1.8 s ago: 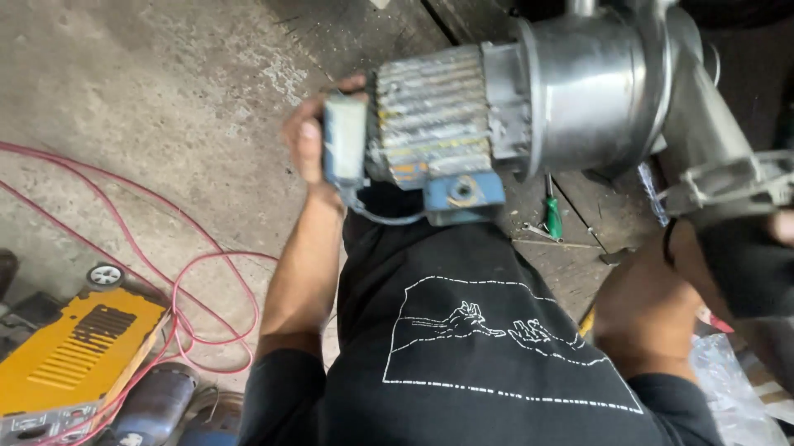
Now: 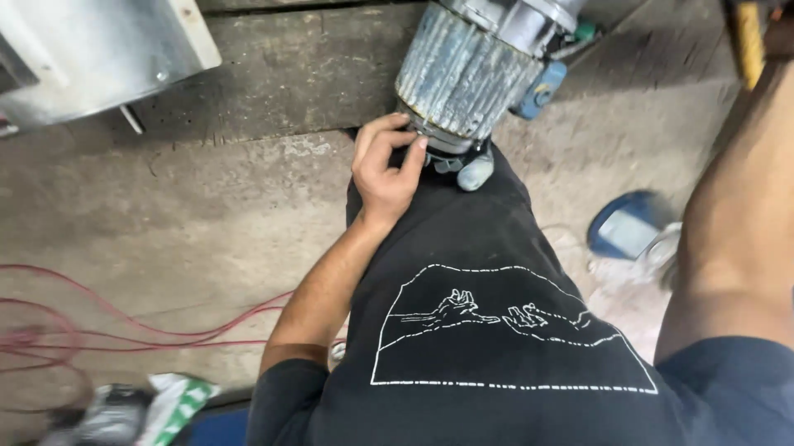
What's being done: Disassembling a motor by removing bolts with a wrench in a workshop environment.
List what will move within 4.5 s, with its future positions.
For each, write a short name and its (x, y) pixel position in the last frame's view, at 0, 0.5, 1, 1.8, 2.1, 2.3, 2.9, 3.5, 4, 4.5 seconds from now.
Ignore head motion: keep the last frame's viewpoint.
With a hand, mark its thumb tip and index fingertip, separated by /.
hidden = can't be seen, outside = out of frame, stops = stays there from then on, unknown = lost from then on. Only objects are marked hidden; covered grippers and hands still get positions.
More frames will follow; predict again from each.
electric motor with steel pump housing: (490, 50) (456, 58) (489, 25) outside outside outside outside outside outside outside
silver combination wrench: hidden hidden (649, 89) (514, 130) (524, 125) (525, 120) (562, 161) (530, 117) (547, 144) (532, 141)
left hand: (420, 135)/(411, 135) (434, 135)/(425, 135) (525, 104)/(522, 96) (522, 114)/(526, 84) (524, 113)/(529, 84) (525, 113)/(528, 83) (529, 96)/(532, 85) (526, 95)/(524, 84) stops

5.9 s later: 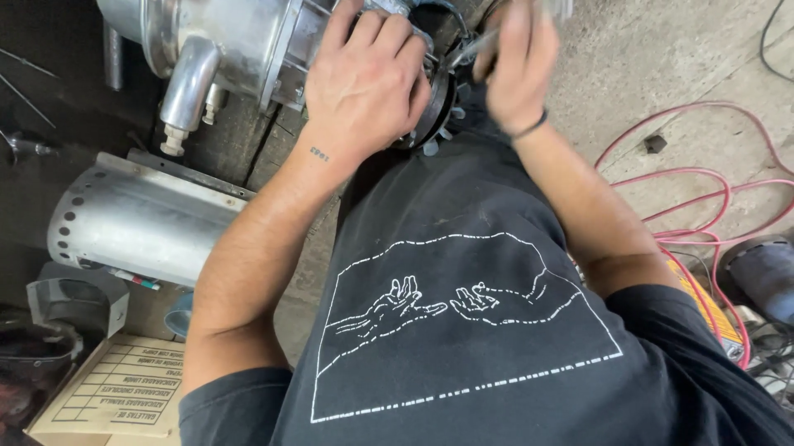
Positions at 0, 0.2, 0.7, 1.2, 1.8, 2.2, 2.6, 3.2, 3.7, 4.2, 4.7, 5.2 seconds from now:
electric motor with steel pump housing: (275, 52) (275, 54) (269, 56) (276, 57) (269, 53) (270, 57) (270, 59) (285, 69) (276, 60) (280, 55) (276, 57) (279, 68)
silver combination wrench: (496, 35) (490, 30) (480, 94) (472, 32) (483, 89) (478, 32) (470, 112) (479, 36) (500, 88) (475, 101) (478, 29) (491, 95)
left hand: (424, 64)/(407, 62) (423, 63)/(405, 60) (421, 65)/(404, 59) (439, 92)/(440, 70) (417, 53)/(404, 41) (417, 48)/(399, 50) (415, 47)/(398, 50) (442, 101)/(463, 64) (414, 51)/(411, 33) (424, 48)/(416, 41) (418, 52)/(410, 52) (419, 56)/(406, 57)
right hand: (493, 21)/(478, 42) outside/(499, 31) (470, 100)/(461, 91) outside/(482, 16) (482, 75)/(465, 86) outside/(484, 32) (450, 123)/(455, 97) outside/(478, 34) (501, 91)/(485, 78) (457, 113)/(461, 83) outside/(478, 22) (480, 109)/(468, 85)

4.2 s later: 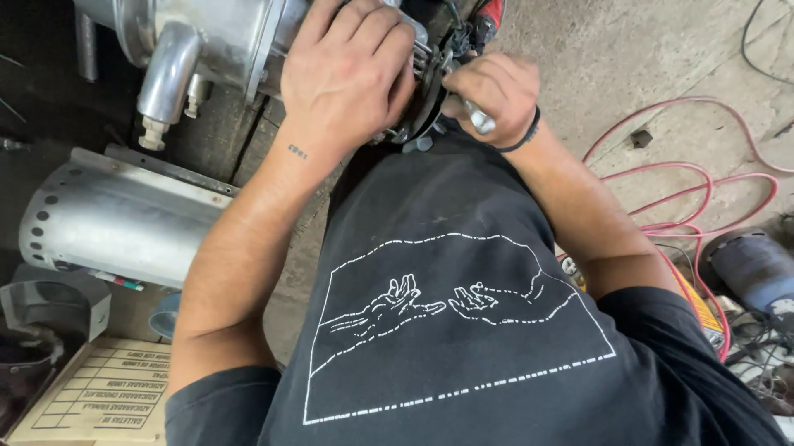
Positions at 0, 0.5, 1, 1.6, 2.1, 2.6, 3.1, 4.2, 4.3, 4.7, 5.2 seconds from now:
electric motor with steel pump housing: (263, 50) (259, 52) (263, 64) (260, 73) (260, 61) (256, 57) (256, 58) stops
silver combination wrench: (464, 99) (467, 26) (480, 92) (457, 33) (493, 69) (468, 17) (482, 79) (507, 64) (492, 80) (494, 36) (508, 27)
left hand: (413, 45)/(404, 37) (406, 48)/(398, 48) (408, 52)/(394, 53) (406, 57)/(392, 60) (406, 52)/(392, 54) (407, 51)/(394, 48) (406, 49)/(392, 52) stops
right hand: (446, 111)/(450, 81) outside/(467, 18) (469, 107)/(457, 83) outside/(468, 15) (486, 77)/(473, 58) outside/(465, 17) (472, 88)/(457, 73) (504, 70)/(490, 51) (484, 86)/(469, 65) (481, 50)/(460, 44) (514, 20)/(485, 29)

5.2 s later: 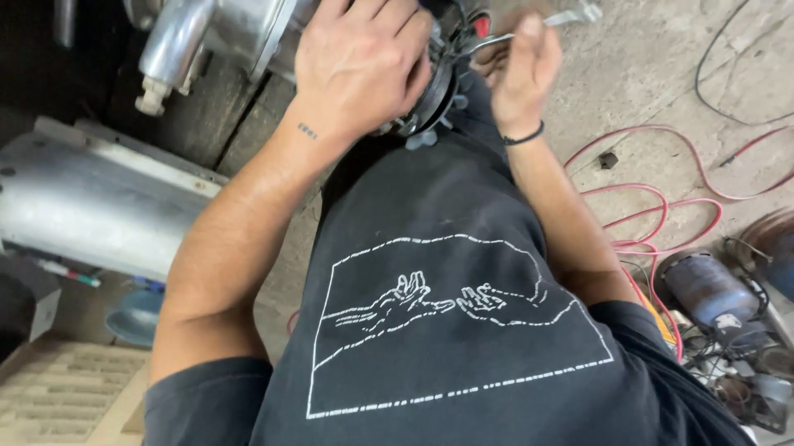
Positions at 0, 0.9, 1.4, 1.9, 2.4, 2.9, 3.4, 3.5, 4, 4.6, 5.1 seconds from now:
electric motor with steel pump housing: (268, 37) (273, 26) (272, 26) (269, 31) (265, 33) (267, 31) (274, 25) (272, 17) (275, 20) (269, 25) (266, 31)
silver combination wrench: (521, 30) (478, 19) (487, 89) (478, 28) (515, 51) (489, 60) (476, 16) (484, 16) (491, 79) (497, 66) (476, 20)
left hand: (425, 41)/(408, 43) (429, 39)/(413, 35) (427, 37)/(415, 31) (426, 35)/(411, 35) (423, 36)/(405, 40) (424, 34)/(408, 36) (432, 32)/(416, 33) (433, 32)/(420, 27) (430, 30)/(424, 17) (428, 29)/(416, 27) (427, 30)/(413, 25)
right hand: (530, 22)/(497, 31) outside/(480, 19) (471, 90)/(466, 65) outside/(470, 24) (510, 56)/(489, 42) (476, 51)/(466, 42) outside/(471, 12) outside/(484, 10) (474, 80)/(471, 52) (477, 65)/(473, 45) outside/(472, 13)

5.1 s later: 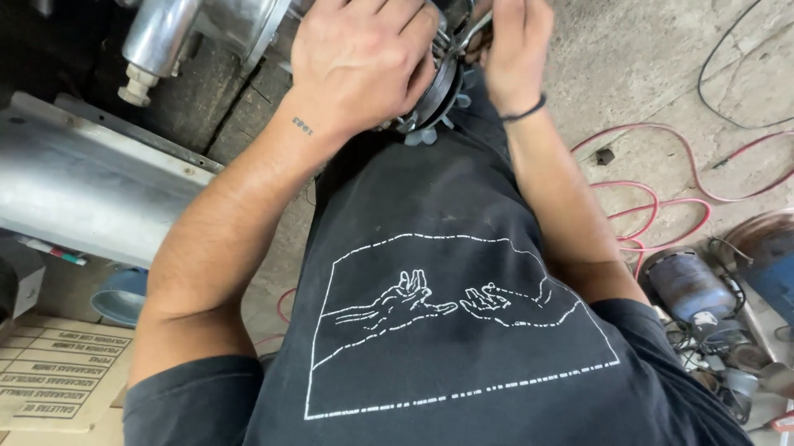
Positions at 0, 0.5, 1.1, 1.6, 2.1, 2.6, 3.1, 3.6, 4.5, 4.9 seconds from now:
electric motor with steel pump housing: (263, 30) (269, 29) outside outside outside outside (280, 7) (283, 15) (276, 2) (276, 15)
silver combination wrench: (480, 25) (529, 41) (507, 77) (528, 18) (538, 48) (513, 54) (483, 25) (520, 73) (508, 23) (487, 15)
left hand: (429, 37)/(416, 31) (428, 46)/(416, 39) (435, 48)/(448, 30) (440, 43)/(449, 21) (433, 43)/(444, 21) (446, 37)/(441, 13) (445, 42)/(437, 19) (445, 43)/(432, 32) (444, 46)/(434, 16) (443, 42)/(426, 34)
right hand: outside/(477, 17) (522, 49)/(499, 47) (489, 84)/(480, 54) (508, 18)/(482, 33) (528, 47)/(504, 39) (494, 62)/(478, 40) outside/(479, 22) (498, 79)/(487, 50) (501, 16)/(467, 45) outside/(484, 11)

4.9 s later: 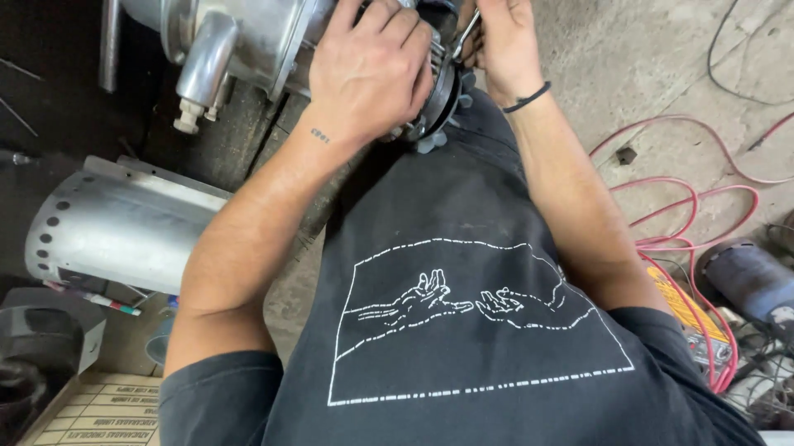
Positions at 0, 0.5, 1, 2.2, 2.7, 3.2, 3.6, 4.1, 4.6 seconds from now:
electric motor with steel pump housing: (285, 50) (292, 71) (286, 67) hidden (287, 91) (320, 103) (317, 99) (302, 76) (292, 78)
silver combination wrench: (470, 27) (502, 173) (452, 177) (451, 120) (435, 148) (435, 146) (491, 151) (442, 183) (454, 160)
left hand: (431, 48)/(415, 45) (410, 110)/(428, 64) (405, 120)/(416, 76) unknown
right hand: outside/(467, 24) (482, 166)/(490, 152) (444, 157)/(448, 153) (417, 141)/(446, 111) (424, 141)/(433, 133) (429, 146)/(435, 135) (488, 154)/(477, 146) (438, 206)/(439, 185) (454, 169)/(449, 147)

